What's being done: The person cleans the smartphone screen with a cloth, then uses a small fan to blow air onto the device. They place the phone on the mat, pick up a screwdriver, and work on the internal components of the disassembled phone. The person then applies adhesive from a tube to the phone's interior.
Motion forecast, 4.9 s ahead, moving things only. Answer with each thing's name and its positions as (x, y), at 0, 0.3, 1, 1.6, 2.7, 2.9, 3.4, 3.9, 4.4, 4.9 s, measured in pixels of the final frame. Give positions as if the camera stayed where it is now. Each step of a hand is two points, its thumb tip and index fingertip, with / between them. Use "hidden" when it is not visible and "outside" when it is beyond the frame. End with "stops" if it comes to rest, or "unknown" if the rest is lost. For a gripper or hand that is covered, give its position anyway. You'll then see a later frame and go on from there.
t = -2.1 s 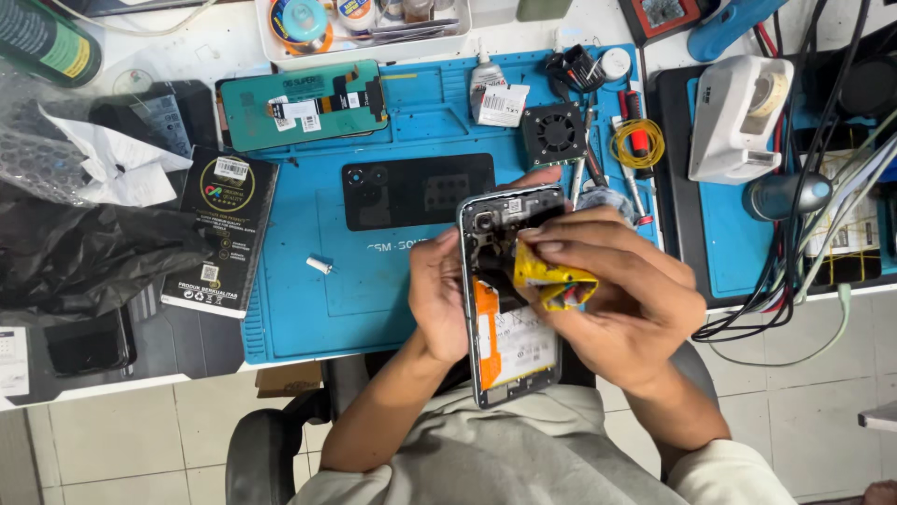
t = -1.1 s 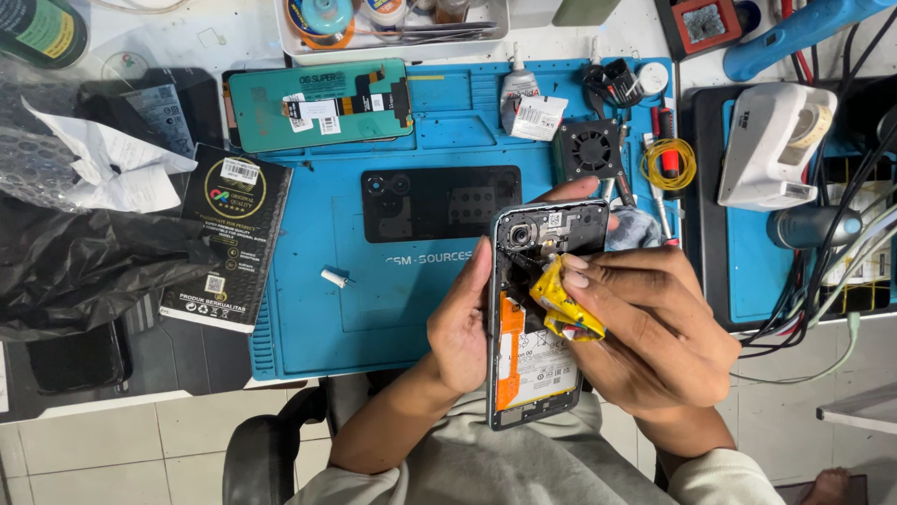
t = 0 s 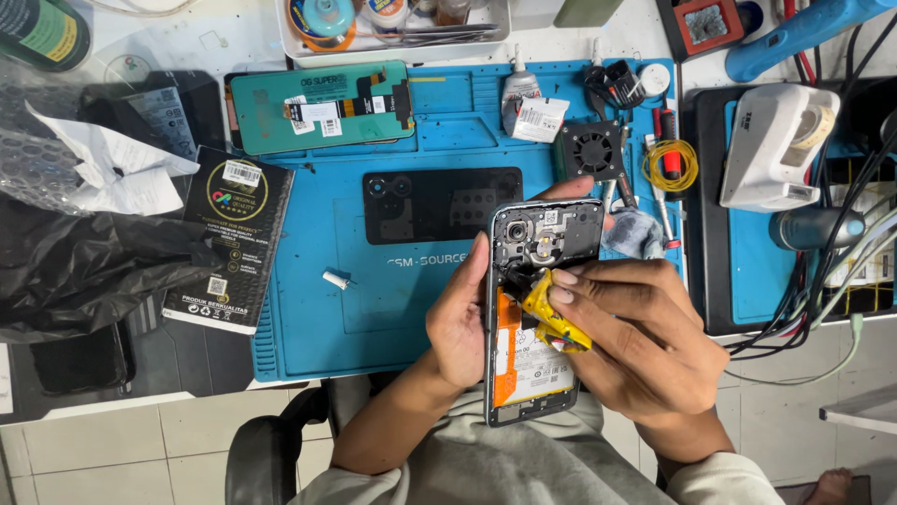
opened smartphone with exposed internals: (540, 313) (540, 313) (539, 309) (533, 306) (516, 282) (515, 281) (511, 279) (520, 291) (517, 290) (528, 301)
yellow adhesive tube: (552, 311) (551, 316) (546, 327) (538, 334) (528, 355) (528, 360) (527, 362) (530, 349) (528, 350) (534, 334)
left hand: (476, 225)/(573, 193) (477, 226)/(577, 193) (472, 223)/(569, 188) (463, 217)/(559, 189) (441, 202)/(534, 161) (440, 199)/(534, 157) (436, 200)/(530, 156) (444, 210)/(543, 174) (444, 211)/(542, 174) (455, 218)/(557, 185)
right hand: (551, 328)/(566, 288) (550, 328)/(563, 289) (559, 335)/(556, 302) (554, 346)/(551, 311) (547, 360)/(536, 332) (546, 365)/(537, 334) (542, 364)/(536, 336) (547, 353)/(544, 323) (547, 355)/(539, 325) (541, 335)/(546, 308)

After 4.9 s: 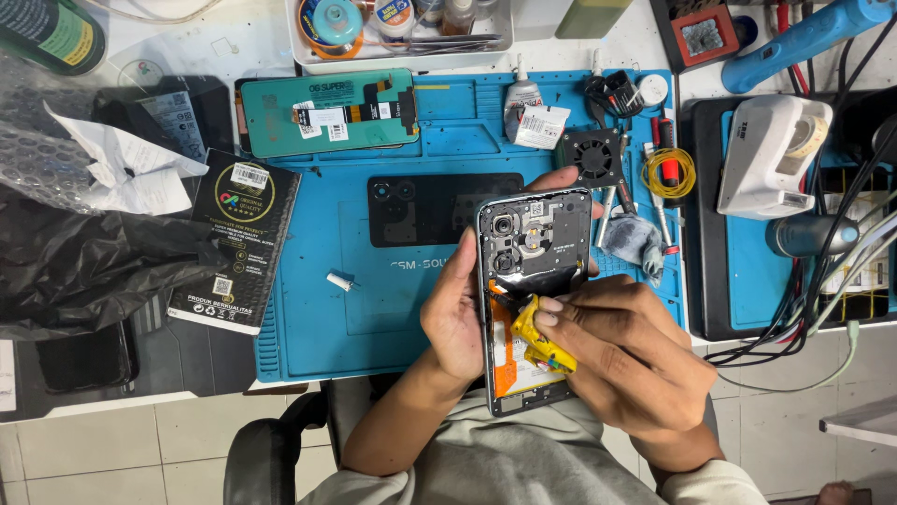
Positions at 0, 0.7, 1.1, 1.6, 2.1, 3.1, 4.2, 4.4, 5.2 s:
opened smartphone with exposed internals: (533, 302) (523, 292) (511, 281) (510, 281) (503, 271) (481, 249) (461, 241) (458, 241) (449, 244)
yellow adhesive tube: (538, 334) (533, 349) (525, 365) (525, 363) (520, 374) (519, 391) (528, 408) (530, 410) (539, 402)
left hand: (461, 219)/(561, 188) (451, 212)/(550, 179) (437, 205)/(531, 163) (435, 205)/(527, 162) (425, 200)/(512, 155) (387, 188)/(474, 127) (357, 190)/(445, 121) (352, 198)/(443, 125) (344, 220)/(445, 123)
right hand: (545, 336)/(550, 308) (544, 353)/(544, 324) (538, 373)/(537, 342) (531, 371)/(537, 341) (532, 377)/(531, 349) (522, 397)/(526, 366) (535, 415)/(535, 382) (537, 416)/(537, 383) (544, 413)/(545, 371)

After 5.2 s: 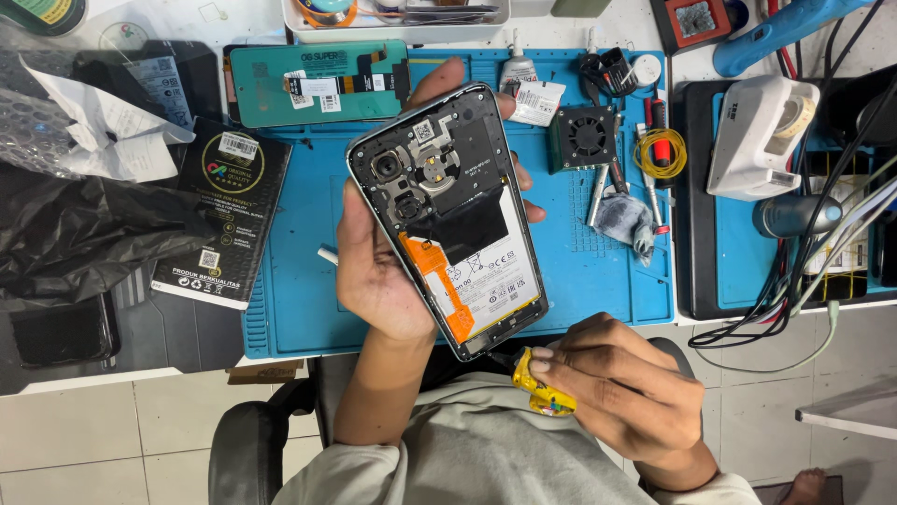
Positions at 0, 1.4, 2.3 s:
opened smartphone with exposed internals: (451, 217) (443, 223) (441, 241)
yellow adhesive tube: (540, 383) (581, 359) (693, 342)
left hand: (345, 187)/(448, 94) (332, 196)/(446, 104) (339, 198)/(447, 119)
right hand: (544, 394)/(546, 351) (579, 360)/(592, 325) (645, 329)/(695, 303)

